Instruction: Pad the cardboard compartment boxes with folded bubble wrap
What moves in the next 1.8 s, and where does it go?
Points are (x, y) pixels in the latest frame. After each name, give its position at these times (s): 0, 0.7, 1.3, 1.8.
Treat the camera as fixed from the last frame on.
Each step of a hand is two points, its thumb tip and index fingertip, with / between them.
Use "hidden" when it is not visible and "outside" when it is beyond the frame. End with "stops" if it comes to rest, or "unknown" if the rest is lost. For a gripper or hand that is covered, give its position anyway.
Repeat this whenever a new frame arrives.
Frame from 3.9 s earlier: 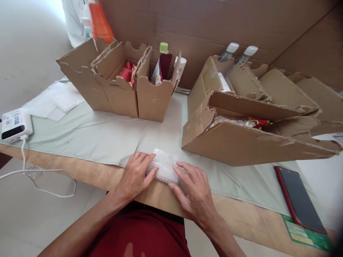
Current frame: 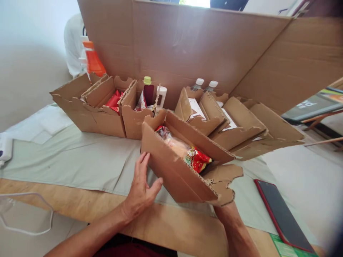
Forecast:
cardboard box with rice cracker bag: (182, 161) (176, 138) (171, 115) (171, 115)
left hand: (159, 176)/(149, 152) (150, 151)/(151, 144) (167, 164)/(164, 141) (157, 174)/(160, 158)
right hand: (200, 183)/(202, 185) (179, 169)/(179, 172) (172, 154)/(169, 154) (172, 155)/(169, 154)

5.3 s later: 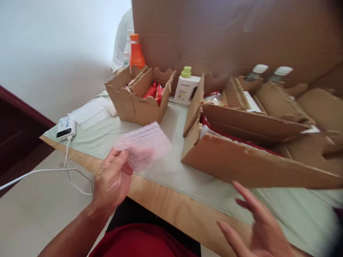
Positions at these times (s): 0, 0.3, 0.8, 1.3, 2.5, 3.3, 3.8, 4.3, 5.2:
bubble wrap sheet: (144, 146) (170, 171) (191, 184) (187, 185) (191, 191) (191, 189) (162, 176) (162, 168) (160, 170)
left hand: (125, 146)/(126, 149) (152, 162)/(151, 162) (155, 176)/(162, 171) (167, 177)/(174, 176) (184, 176)/(187, 175) (162, 183)/(169, 189) (141, 171)/(155, 165) (145, 188)/(153, 187) (149, 172)/(152, 166)

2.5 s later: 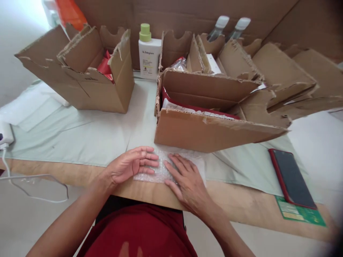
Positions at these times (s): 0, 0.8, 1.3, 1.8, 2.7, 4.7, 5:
bubble wrap sheet: (163, 166) (163, 165) (133, 160) (132, 152) (130, 155) (200, 102) (200, 102)
left hand: (153, 155)/(158, 153) (134, 168)/(142, 171) (110, 161)/(125, 151) (117, 177)/(125, 174) (119, 160)/(123, 153) (190, 111)/(191, 101) (159, 132)/(145, 101)
right hand: (169, 177)/(165, 162) (191, 179)/(184, 175) (161, 194)/(151, 183) (143, 171)/(140, 169) (141, 163)/(135, 158) unknown

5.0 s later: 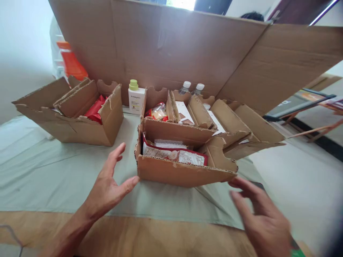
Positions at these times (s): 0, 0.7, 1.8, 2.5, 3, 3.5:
cardboard box with maroon and white pouch: (181, 156) (119, 156) (85, 154) (121, 127) (124, 114) (124, 114)
bubble wrap sheet: (170, 145) (118, 145) (87, 151) (118, 125) (124, 108) (124, 108)
left hand: (137, 172)/(125, 142) (101, 190)/(94, 178) (95, 211)/(66, 190) (136, 171)/(116, 150) (136, 206)/(143, 185) (120, 232)/(128, 219)

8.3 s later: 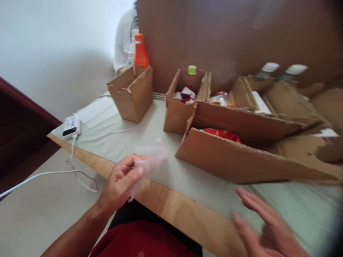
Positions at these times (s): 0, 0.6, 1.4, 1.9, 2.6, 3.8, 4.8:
bubble wrap sheet: (147, 164) (193, 195) (194, 184) (198, 187) (190, 188) (190, 192) (156, 180)
left hand: (144, 167)/(143, 171) (159, 165)/(154, 168) (170, 182)/(175, 175) (164, 175)/(170, 177) (182, 187)/(191, 185) (176, 189)/(182, 175) (135, 178)/(134, 170)

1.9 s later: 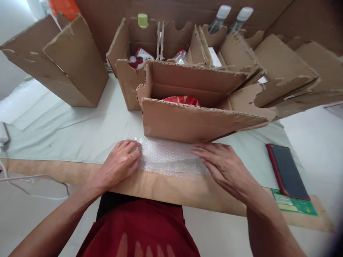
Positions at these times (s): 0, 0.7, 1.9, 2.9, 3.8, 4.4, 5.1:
bubble wrap sheet: (167, 157) (161, 160) (163, 163) (121, 166) (120, 147) (120, 146) (122, 149)
left hand: (134, 156)/(141, 156) (153, 162)/(161, 157) (150, 165)/(154, 150) (99, 171)/(100, 162) (105, 175)/(106, 157) (109, 168)/(109, 153) (113, 166)/(115, 156)
right hand: (203, 158)/(189, 155) (193, 174)/(181, 171) (189, 169)/(186, 155) (154, 148)/(149, 146) (128, 168)/(123, 159) (127, 168)/(122, 171) (128, 164)/(124, 165)

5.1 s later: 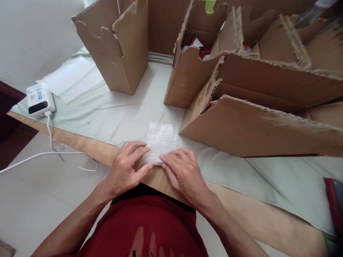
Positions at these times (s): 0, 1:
bubble wrap sheet: (160, 144) (171, 166)
left hand: (149, 159)/(152, 150) (169, 167)/(163, 140)
right hand: (164, 162)/(158, 160) (177, 172)/(181, 153)

